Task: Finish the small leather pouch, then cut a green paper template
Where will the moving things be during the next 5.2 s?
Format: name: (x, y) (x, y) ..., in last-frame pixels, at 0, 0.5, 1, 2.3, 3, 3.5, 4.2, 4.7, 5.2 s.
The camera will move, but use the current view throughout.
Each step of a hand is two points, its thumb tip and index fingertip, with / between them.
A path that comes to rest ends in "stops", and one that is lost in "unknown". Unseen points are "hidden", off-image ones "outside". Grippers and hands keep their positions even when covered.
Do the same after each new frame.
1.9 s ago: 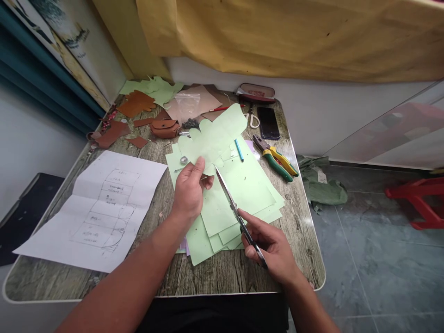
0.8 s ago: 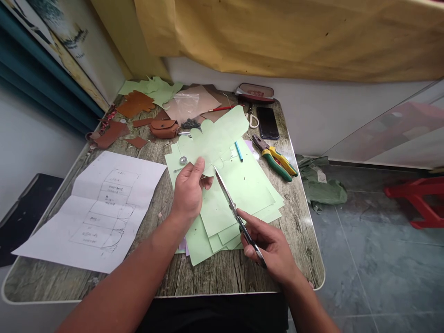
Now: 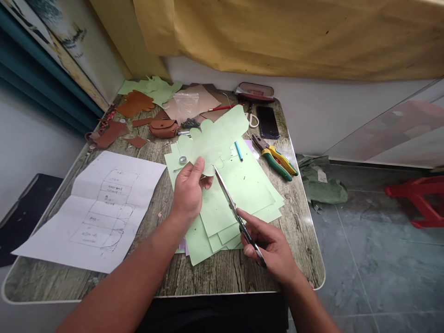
green scalloped paper template: (213, 140) (213, 140) (214, 140) (213, 141) (211, 141) (211, 139) (214, 146) (200, 140) (213, 148)
long black-handled scissors: (236, 212) (236, 213) (236, 213) (236, 212) (236, 214) (231, 212) (233, 206) (233, 214) (251, 186)
left hand: (204, 155)/(203, 170) (205, 155)/(204, 169) (205, 156)/(203, 171) (206, 156)/(203, 172) (203, 154)/(201, 170) (201, 154)/(198, 166) (205, 158)/(204, 168) (213, 165)/(213, 163) (225, 177)/(215, 171)
right hand: (242, 248)/(232, 211) (241, 248)/(233, 211) (242, 246)/(233, 211) (242, 248)/(236, 211) (239, 247)/(234, 211) (229, 240)/(226, 208) (251, 225)/(226, 204) (229, 235)/(227, 206) (244, 191)/(240, 179)

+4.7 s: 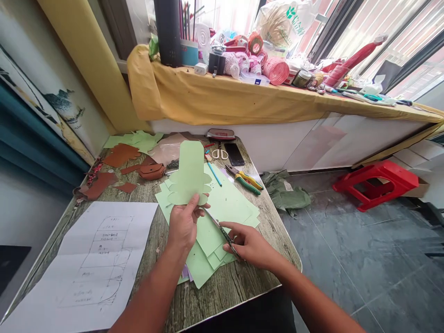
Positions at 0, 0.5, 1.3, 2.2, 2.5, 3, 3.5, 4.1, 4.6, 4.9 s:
green scalloped paper template: (190, 178) (199, 181) (211, 203) (199, 197) (200, 196) (202, 197) (205, 198) (208, 198) stops
long black-handled scissors: (223, 230) (231, 203) (231, 218) (231, 216) (230, 217) (231, 218) (234, 217) stops
left hand: (202, 192)/(201, 192) (212, 200)/(203, 197) (216, 202)/(211, 198) (201, 193)/(196, 191) (201, 194)/(197, 193) (203, 194)/(199, 193) (206, 195)/(203, 192) (210, 196)/(206, 195) stops
right hand: (223, 248)/(217, 226) (226, 207)/(223, 199) (221, 219)/(222, 216) (236, 238)/(229, 212) (235, 239)/(228, 213) (235, 237)/(228, 213) (237, 236)/(230, 211) stops

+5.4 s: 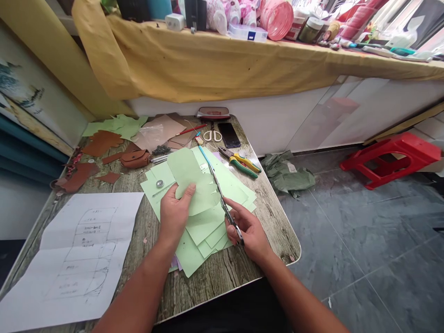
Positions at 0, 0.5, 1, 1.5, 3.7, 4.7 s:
green scalloped paper template: (194, 183) (189, 182) (186, 180) (186, 181) (181, 177) (181, 177)
left hand: (195, 182)/(191, 179) (187, 180)/(184, 180) (184, 180)/(181, 181) (182, 180)/(180, 182) (175, 179)/(177, 178) (176, 179)/(177, 178)
right hand: (226, 226)/(222, 199) (223, 230)/(219, 202) stops

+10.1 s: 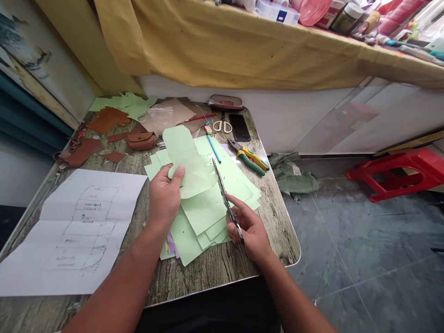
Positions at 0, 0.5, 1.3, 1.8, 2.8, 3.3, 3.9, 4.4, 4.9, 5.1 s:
green scalloped paper template: (189, 164) (186, 164) (189, 166) (192, 167) (179, 159) (191, 168) (215, 213) (226, 206) (230, 189) (222, 177)
long black-handled scissors: (226, 199) (229, 197) (229, 206) (231, 204) (227, 198) (229, 197) (238, 195) (248, 195) (247, 191) (242, 200)
left hand: (184, 165)/(184, 167) (180, 164)/(180, 162) (184, 169)/(178, 162) (188, 172)/(181, 164) (176, 166)/(185, 155) (188, 171)/(182, 168) (217, 200)/(212, 198) (212, 217)/(216, 188) (212, 188)/(212, 185) (202, 177)/(203, 179)
right hand: (227, 223)/(225, 196) (230, 217)/(229, 194) (227, 218)/(226, 193) (228, 217)/(227, 192) (225, 217)/(225, 193) (228, 216)/(226, 192) (238, 209)/(233, 205) (249, 198)/(247, 201) (248, 202)/(246, 208) (245, 204)/(239, 194)

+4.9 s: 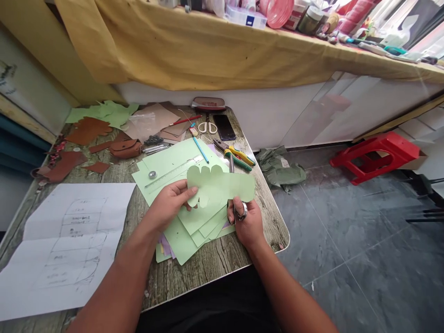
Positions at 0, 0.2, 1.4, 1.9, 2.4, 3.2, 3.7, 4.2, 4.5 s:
green scalloped paper template: (219, 186) (210, 176) (180, 160) (183, 161) (182, 160) (183, 161) (186, 162) stops
long black-handled scissors: (234, 186) (231, 195) (202, 218) (206, 212) stops
left hand: (201, 187)/(201, 184) (190, 178)/(192, 180) (158, 163)/(156, 176) (162, 164)/(159, 178) (161, 163)/(157, 177) (163, 164)/(158, 176) (164, 164)/(161, 177) stops
right hand: (235, 196)/(235, 203) (233, 199)/(228, 190) (216, 250)/(203, 217) (215, 239)/(205, 210) stops

